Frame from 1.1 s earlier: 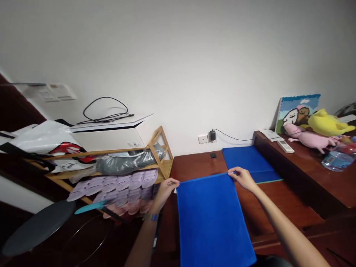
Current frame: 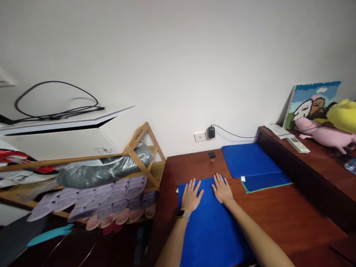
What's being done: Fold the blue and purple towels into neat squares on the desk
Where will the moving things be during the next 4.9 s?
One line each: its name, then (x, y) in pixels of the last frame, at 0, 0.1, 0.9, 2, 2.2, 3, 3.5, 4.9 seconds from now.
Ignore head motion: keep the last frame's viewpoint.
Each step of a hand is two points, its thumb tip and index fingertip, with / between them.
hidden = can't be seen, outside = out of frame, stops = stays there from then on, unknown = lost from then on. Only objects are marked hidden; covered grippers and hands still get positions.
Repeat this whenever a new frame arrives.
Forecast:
left hand: (201, 191)/(199, 181) (197, 190)/(195, 180) (180, 223)/(171, 213) (207, 221)/(206, 205) (222, 200)/(223, 188) (190, 195)/(186, 186) stops
right hand: (212, 185)/(213, 175) (212, 183)/(213, 174) (224, 204)/(222, 191) (227, 192)/(228, 182) stops

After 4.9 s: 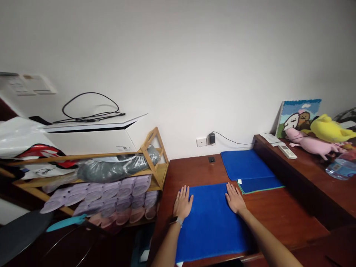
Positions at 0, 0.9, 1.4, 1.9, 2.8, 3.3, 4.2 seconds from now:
left hand: (192, 195)/(189, 186) (204, 196)/(201, 186) (190, 197)/(187, 188) (212, 204)/(211, 193) (189, 221)/(184, 207) (196, 223)/(193, 209) (188, 236)/(183, 219)
right hand: (226, 193)/(227, 184) (226, 193)/(226, 184) (230, 201)/(230, 190) (231, 211)/(231, 199) (232, 219)/(233, 205) unknown

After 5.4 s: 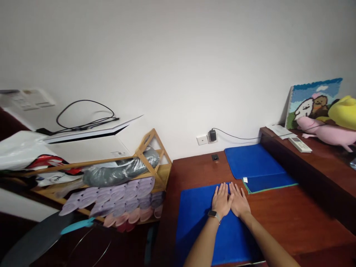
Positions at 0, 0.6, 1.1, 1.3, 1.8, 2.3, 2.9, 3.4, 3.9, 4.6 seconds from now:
bright blue towel: (210, 222) (210, 222) (210, 222) (210, 222) (210, 222) (210, 222) (210, 222) (210, 222) (214, 266) outside
left hand: (232, 194)/(228, 182) (192, 195)/(188, 185) (193, 194)/(191, 184) (231, 209)/(228, 193) (191, 217)/(185, 203) (199, 221)/(194, 205) (199, 245)/(193, 225) outside/(185, 250) outside (216, 223)/(216, 217)
right hand: (229, 194)/(229, 184) (229, 193)/(230, 183) (233, 209)/(234, 196) (234, 211)/(233, 197) (234, 210)/(234, 197) (239, 233)/(238, 215) (239, 234)/(239, 215) (249, 262)/(240, 241) outside (348, 229)/(331, 223)

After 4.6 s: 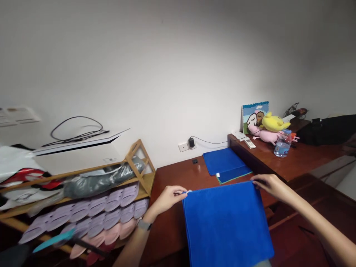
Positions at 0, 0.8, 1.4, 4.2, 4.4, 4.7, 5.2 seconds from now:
bright blue towel: (227, 225) (222, 161) (222, 162) (228, 193) stops
dark blue towel with green trim: (234, 174) (234, 174) (229, 174) (238, 216) (238, 215) (240, 215) (242, 211)
left hand: (188, 192)/(189, 192) (210, 170)/(212, 171) (218, 179)/(215, 173) (221, 224)/(225, 218) (221, 224)/(225, 219) (220, 223)/(225, 215) (223, 218)/(226, 216)
right hand: (253, 179)/(250, 181) (244, 163)/(241, 163) (245, 170)/(242, 165) (260, 209)/(266, 208) unknown

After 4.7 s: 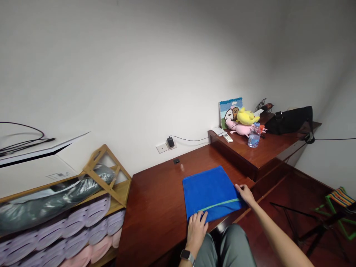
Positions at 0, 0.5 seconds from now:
right hand: (236, 184)/(239, 188) (239, 196)/(243, 197)

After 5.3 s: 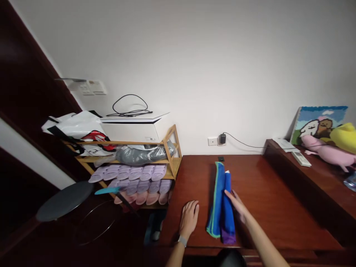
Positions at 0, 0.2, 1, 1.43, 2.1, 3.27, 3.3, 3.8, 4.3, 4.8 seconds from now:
bright blue towel: (228, 202) (207, 194) (204, 165) (202, 160) (205, 150) (204, 203) (204, 205) (207, 213) (213, 229) outside
dark blue towel with green trim: (216, 202) (201, 183) (193, 176) (192, 169) (204, 163) stops
purple towel: (229, 237) (218, 203) (206, 159) stops
left hand: (197, 207)/(200, 203) (200, 209)/(202, 201) (185, 201)/(186, 192) (183, 202)/(185, 192) (183, 200)/(186, 191) (187, 201)/(189, 197) (188, 203)/(191, 199) (196, 234)/(202, 227) (213, 221)/(220, 212) (235, 197)/(227, 198)
right hand: (229, 190)/(229, 191) (213, 195)/(222, 190) (210, 170)/(205, 163) (208, 160)/(208, 157) (209, 157)/(208, 152) (209, 218)/(210, 206) (208, 223)/(207, 210) (205, 248)/(202, 237) (214, 217)/(209, 215) (232, 212)/(231, 206)

